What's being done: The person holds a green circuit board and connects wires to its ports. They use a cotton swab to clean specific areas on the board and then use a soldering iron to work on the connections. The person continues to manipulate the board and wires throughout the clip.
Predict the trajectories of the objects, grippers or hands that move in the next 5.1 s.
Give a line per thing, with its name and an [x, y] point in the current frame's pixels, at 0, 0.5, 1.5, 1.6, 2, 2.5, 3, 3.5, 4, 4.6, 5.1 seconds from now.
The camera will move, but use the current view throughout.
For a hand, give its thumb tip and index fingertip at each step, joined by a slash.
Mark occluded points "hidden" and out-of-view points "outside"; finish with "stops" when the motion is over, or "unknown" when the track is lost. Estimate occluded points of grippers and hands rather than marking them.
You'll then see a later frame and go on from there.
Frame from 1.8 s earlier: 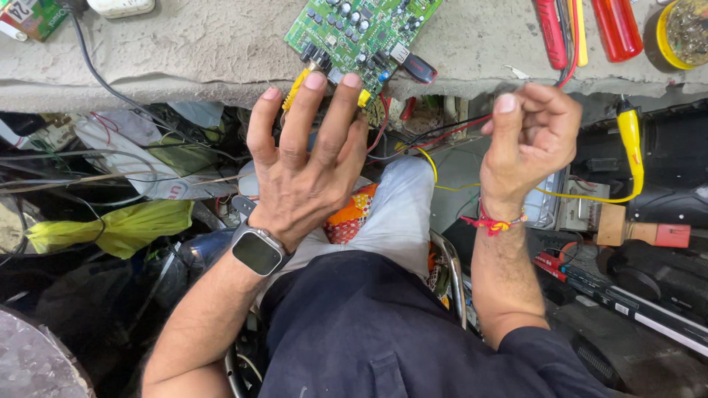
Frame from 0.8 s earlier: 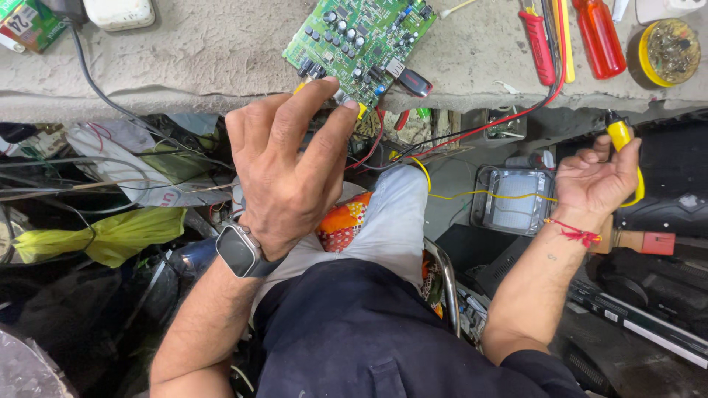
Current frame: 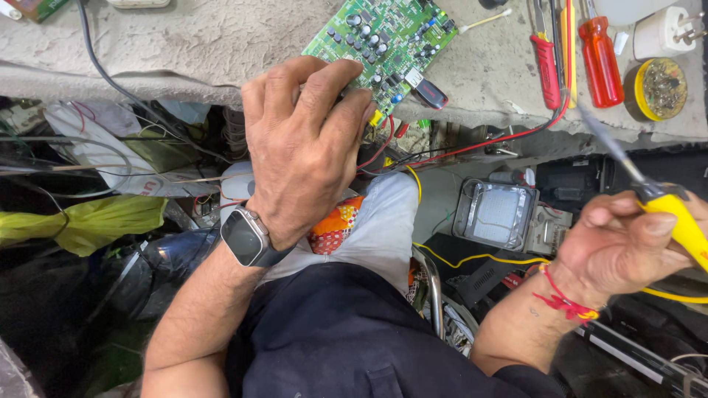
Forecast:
yellow soldering iron: [662, 206] [513, 195] [484, 193] [481, 189] [480, 187] [473, 185] [490, 179] [572, 188] [587, 189] [524, 122] [495, 107]
left hand: [367, 114]/[364, 92] [330, 119]/[323, 97] [318, 115]/[310, 97] [323, 117]/[310, 97] [324, 118]/[311, 94] [312, 123]/[307, 102] [314, 127]/[303, 98] [356, 214]/[357, 186] [387, 220]/[364, 208] [372, 206]/[359, 189] [370, 206]/[355, 190]
right hand: [666, 219]/[663, 211] [523, 195]/[521, 196] [465, 198]/[491, 178] [462, 196]/[488, 175] [463, 194]/[488, 172] [458, 189]/[481, 163] [476, 189]/[506, 159] [555, 193]/[591, 176] [564, 186]/[609, 164] [546, 114]/[553, 128] [504, 97]/[523, 114]

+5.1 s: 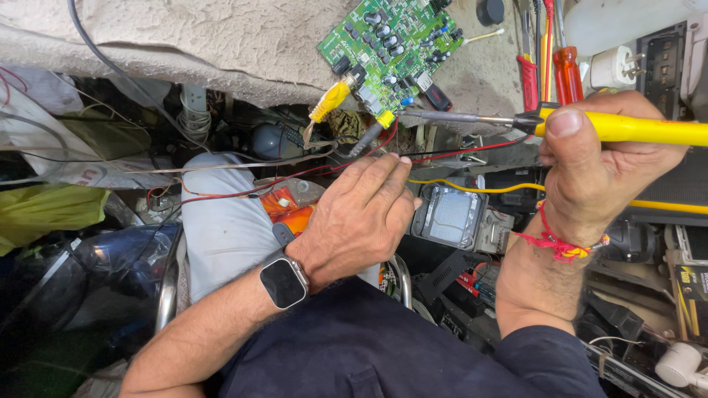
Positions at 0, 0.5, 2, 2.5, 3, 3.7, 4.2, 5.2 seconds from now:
yellow soldering iron: [555, 124] [552, 123] [685, 279] [614, 207] [577, 175] stops
right hand: [570, 116]/[569, 132] [563, 116]/[564, 127] outside/[691, 284] [625, 199]/[611, 203] [546, 169]/[546, 176] [509, 31]/[516, 20] [501, 16]/[500, 18] [498, 17]/[496, 17]

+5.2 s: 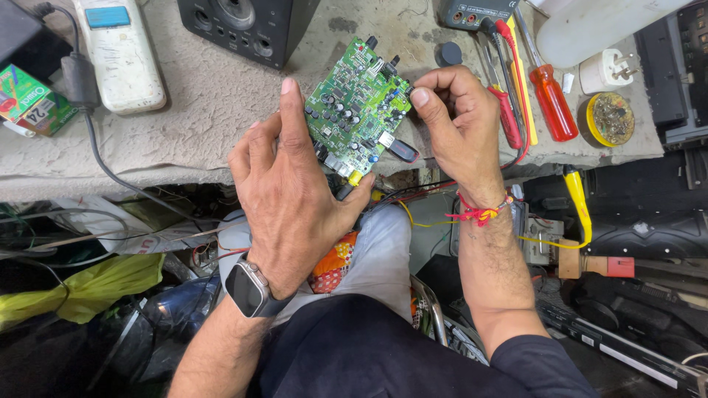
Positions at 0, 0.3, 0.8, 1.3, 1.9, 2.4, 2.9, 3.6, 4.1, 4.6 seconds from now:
green circuit board: [357, 108] [357, 111] [359, 117] [373, 126] [361, 103] [369, 106] [374, 110] stops
red-handled metal tool: [502, 102] [502, 102] [502, 102] [495, 103] [553, 111] [545, 59] [602, 34] outside outside [537, 7]
left hand: [369, 178]/[283, 85] [371, 180]/[283, 89] [380, 193]/[318, 94] [375, 204]/[315, 98] [305, 142]/[346, 120] [321, 139]/[355, 126] [331, 140]/[359, 123] [325, 143]/[354, 131] [325, 143]/[348, 134] [333, 157]/[355, 133]
right hand: [417, 92]/[420, 89] [416, 99]/[420, 90] [429, 107]/[433, 101] [515, 122]/[527, 124] [585, 119]/[598, 123] [556, 71]/[561, 66] [582, 76]/[575, 62] [494, 50]/[499, 38] [495, 61]/[505, 47] [498, 63]/[508, 51]

